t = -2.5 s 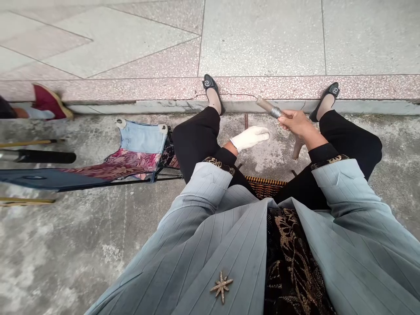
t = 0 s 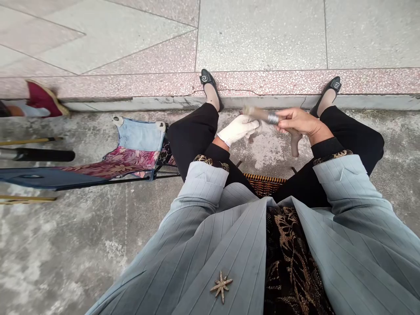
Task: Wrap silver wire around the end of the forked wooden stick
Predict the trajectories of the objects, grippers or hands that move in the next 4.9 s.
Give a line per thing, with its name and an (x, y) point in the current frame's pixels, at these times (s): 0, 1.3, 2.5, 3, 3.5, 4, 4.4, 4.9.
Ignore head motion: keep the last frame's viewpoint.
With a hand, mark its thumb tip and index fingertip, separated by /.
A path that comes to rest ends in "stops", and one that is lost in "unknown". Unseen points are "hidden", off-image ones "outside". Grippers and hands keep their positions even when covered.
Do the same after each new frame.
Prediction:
thick forked wooden stick with silver wire wrap: (281, 121) (285, 109) (280, 122) (284, 131) (280, 121) (286, 109) (282, 117) (281, 121)
thin reddish stick wound with silver wire: (251, 136) hidden (237, 124) (235, 123) (240, 132) (246, 142) (229, 134) (245, 144)
right hand: (276, 126)/(269, 124) (278, 112)/(278, 111) (278, 127)/(279, 127) (281, 138)/(275, 136) (278, 127)/(278, 126) (282, 114)/(277, 113) (280, 122)/(278, 119) (278, 128)/(271, 126)

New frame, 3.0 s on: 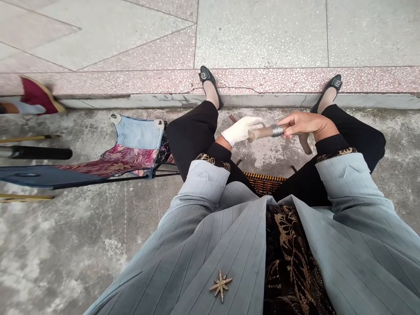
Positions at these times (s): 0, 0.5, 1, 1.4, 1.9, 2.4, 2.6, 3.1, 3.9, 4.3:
thick forked wooden stick with silver wire wrap: (284, 129) (280, 120) (287, 108) (282, 115) (281, 120) (279, 120) (278, 133) (281, 122) (276, 136) (279, 120)
thin reddish stick wound with silver wire: (235, 122) (241, 131) (246, 140) (229, 132) (245, 143) (240, 149) (242, 149) stops
right hand: (281, 137)/(275, 135) (279, 126)/(278, 125) (283, 113)/(277, 111) (280, 121)/(278, 118) (278, 127)/(272, 125) (279, 125)/(278, 124) (279, 138)/(277, 137) (279, 127)/(270, 124) (277, 143)/(277, 143) (276, 124)/(270, 122)

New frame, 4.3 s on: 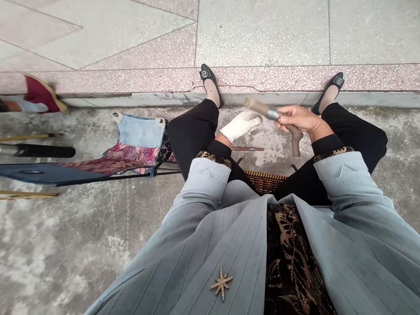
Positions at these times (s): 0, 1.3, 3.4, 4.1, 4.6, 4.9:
thick forked wooden stick with silver wire wrap: (280, 118) (283, 106) (283, 116) (280, 126) (280, 116) (283, 108)
thin reddish stick wound with silver wire: (246, 149) (247, 150) hidden (255, 150) (244, 146) (255, 154)
right hand: (277, 122)/(271, 121) (278, 105)/(275, 104) (281, 121)/(272, 119) (282, 129)/(281, 128) (278, 122)/(268, 117) (278, 111)/(277, 107)

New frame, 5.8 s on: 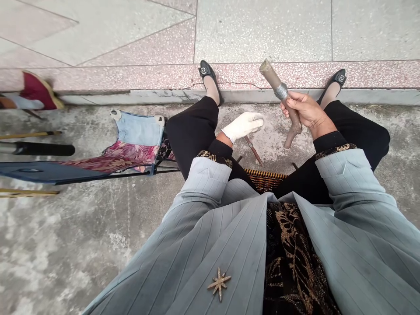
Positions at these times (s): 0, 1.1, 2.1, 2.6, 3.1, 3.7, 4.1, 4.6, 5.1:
thick forked wooden stick with silver wire wrap: (285, 99) (287, 95) (281, 127) (286, 108) (279, 132) (284, 106) (281, 125) (283, 133) (284, 114)
thin reddish stick wound with silver wire: (253, 149) (260, 144) (263, 141) (260, 144) (256, 145) (256, 145) (254, 145) (253, 152) (257, 145)
left hand: (266, 123)/(263, 129) (269, 117)/(264, 125) (268, 124)/(263, 128) (273, 132)/(267, 137) (260, 120)/(259, 124) (273, 127)/(269, 133) (272, 133)/(267, 137) (273, 130)/(270, 133) (270, 130)/(267, 136)
right hand: (285, 100)/(279, 102) (284, 98)/(276, 99) (281, 134)/(271, 130) (281, 112)/(283, 108) (282, 137)/(274, 134) (281, 109)/(275, 106) (282, 129)/(278, 127) (285, 140)/(274, 138) (281, 119)/(279, 114)

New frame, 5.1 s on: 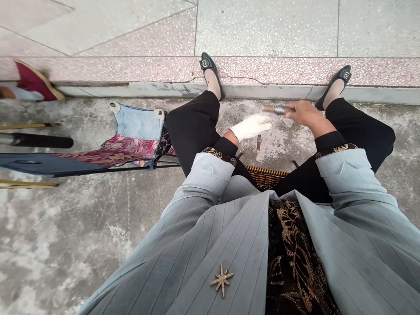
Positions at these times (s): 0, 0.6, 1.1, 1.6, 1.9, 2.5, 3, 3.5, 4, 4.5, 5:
thick forked wooden stick with silver wire wrap: (286, 111) (293, 91) (285, 127) (285, 117) (283, 108) (284, 117) (288, 109) (285, 111) (285, 115) (291, 96) (285, 134)
thin reddish stick wound with silver wire: (259, 142) (257, 142) (266, 153) (262, 149) (262, 150) (265, 149) (269, 146) (269, 145) (269, 144) (266, 141) (264, 141)
left hand: (272, 127)/(269, 133) (275, 119)/(268, 127) (270, 123)/(267, 129) (276, 120)/(270, 126) (275, 122)/(270, 130) (273, 119)/(269, 126) (274, 125)/(270, 132) unknown
right hand: (283, 116)/(282, 111) (286, 93)/(284, 91) (287, 131)/(281, 128) (283, 122)/(277, 118) (279, 107)/(279, 110) (283, 124)/(276, 121) (285, 114)/(286, 112) (284, 119)/(276, 116) (282, 121)/(282, 117) (286, 95)/(283, 97) (286, 139)/(281, 136)

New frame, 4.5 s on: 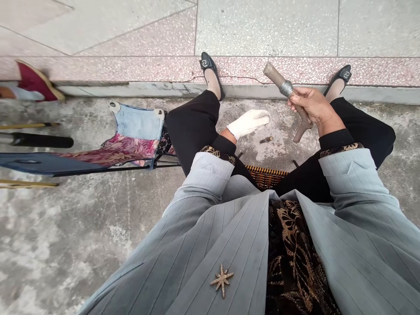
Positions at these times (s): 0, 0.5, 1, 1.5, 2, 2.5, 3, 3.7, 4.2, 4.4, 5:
thick forked wooden stick with silver wire wrap: (291, 94) (285, 134) (293, 89) (284, 133) (284, 112) (294, 90) (286, 109) (303, 87) (289, 107) (276, 120) (275, 115)
thin reddish stick wound with silver wire: (266, 140) (264, 140) (262, 141) (257, 134) (265, 124) (273, 117) (268, 115) (279, 135) (273, 130) (271, 128) (262, 121)
left hand: (272, 120)/(268, 126) (270, 126)/(268, 130) (275, 123)/(269, 130) (270, 122)/(266, 126) (261, 131)/(265, 125) (259, 123)/(262, 117) (259, 121)/(260, 119) (259, 132)/(267, 128) unknown
right hand: (286, 94)/(283, 96) (286, 138)/(281, 136) (289, 88)/(286, 92) (285, 137)/(277, 134) (283, 118)/(279, 114) (291, 91)/(289, 94) (288, 114)/(282, 111) (290, 89)/(298, 91) (281, 117)/(281, 109) (270, 133)/(272, 123) (265, 122)/(270, 115)

